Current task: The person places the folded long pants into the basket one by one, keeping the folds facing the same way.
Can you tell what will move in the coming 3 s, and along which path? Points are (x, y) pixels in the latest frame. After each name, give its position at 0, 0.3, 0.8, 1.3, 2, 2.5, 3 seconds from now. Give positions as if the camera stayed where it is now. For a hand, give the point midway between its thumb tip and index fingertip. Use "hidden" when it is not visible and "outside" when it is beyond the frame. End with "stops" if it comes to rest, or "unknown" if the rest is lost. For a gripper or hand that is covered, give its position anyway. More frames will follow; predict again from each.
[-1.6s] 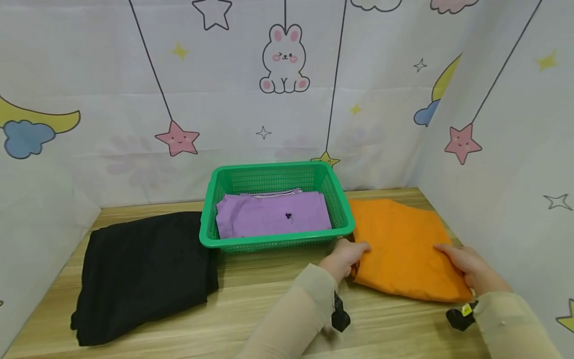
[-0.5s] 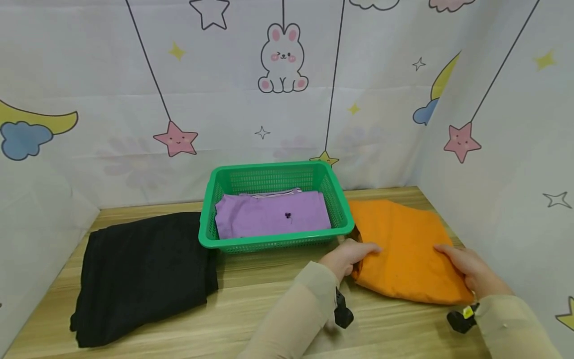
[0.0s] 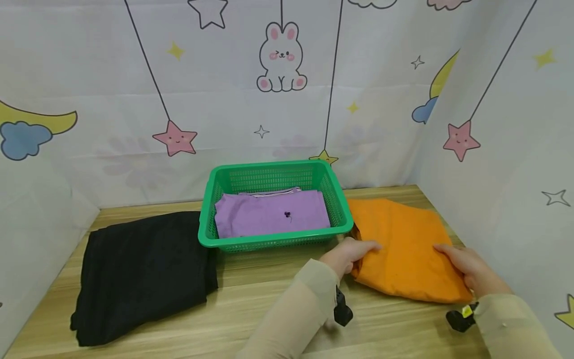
left hand: (369, 247) (364, 246) (360, 244) (356, 243) (358, 241) (359, 238) (363, 239)

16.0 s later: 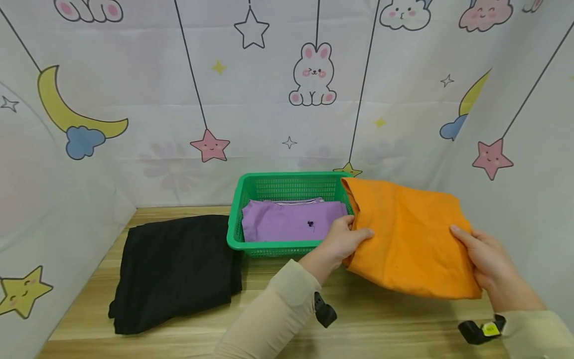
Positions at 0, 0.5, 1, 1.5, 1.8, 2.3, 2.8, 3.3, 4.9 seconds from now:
folded orange pants: (411, 238) (406, 236) (403, 235) (400, 233) (398, 233) (395, 233) (392, 231) (389, 229) (378, 225)
left hand: (364, 224) (361, 222) (359, 221) (356, 219) (354, 220) (352, 220) (349, 217) (346, 215) (334, 213)
right hand: (441, 226) (436, 224) (433, 222) (431, 221) (429, 220) (427, 219) (423, 215) (421, 214) unknown

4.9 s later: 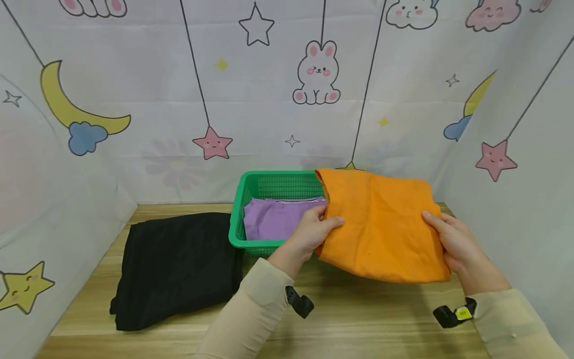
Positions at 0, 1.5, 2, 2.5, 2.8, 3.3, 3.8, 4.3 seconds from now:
folded orange pants: (381, 225) (367, 218) (361, 216) (357, 216) (355, 215) (351, 214) (348, 212) (343, 213)
left hand: (337, 213) (325, 206) (319, 204) (313, 205) (311, 204) (308, 202) (304, 202) (301, 202)

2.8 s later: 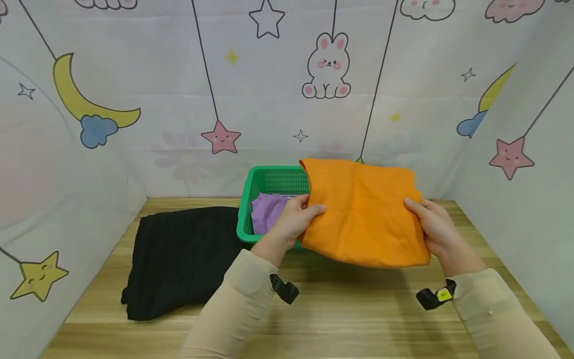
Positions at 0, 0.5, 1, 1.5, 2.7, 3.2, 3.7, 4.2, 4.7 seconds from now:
folded orange pants: (364, 212) (360, 211) (356, 210) (352, 210) (342, 208) (339, 206) (336, 205) (332, 205) (327, 202)
left hand: (320, 200) (317, 199) (313, 198) (309, 199) (299, 197) (297, 196) (293, 194) (290, 194) (286, 193)
right hand: (396, 198) (392, 197) (388, 195) (384, 194) (373, 191) (369, 191) (365, 190) (362, 189) (357, 189)

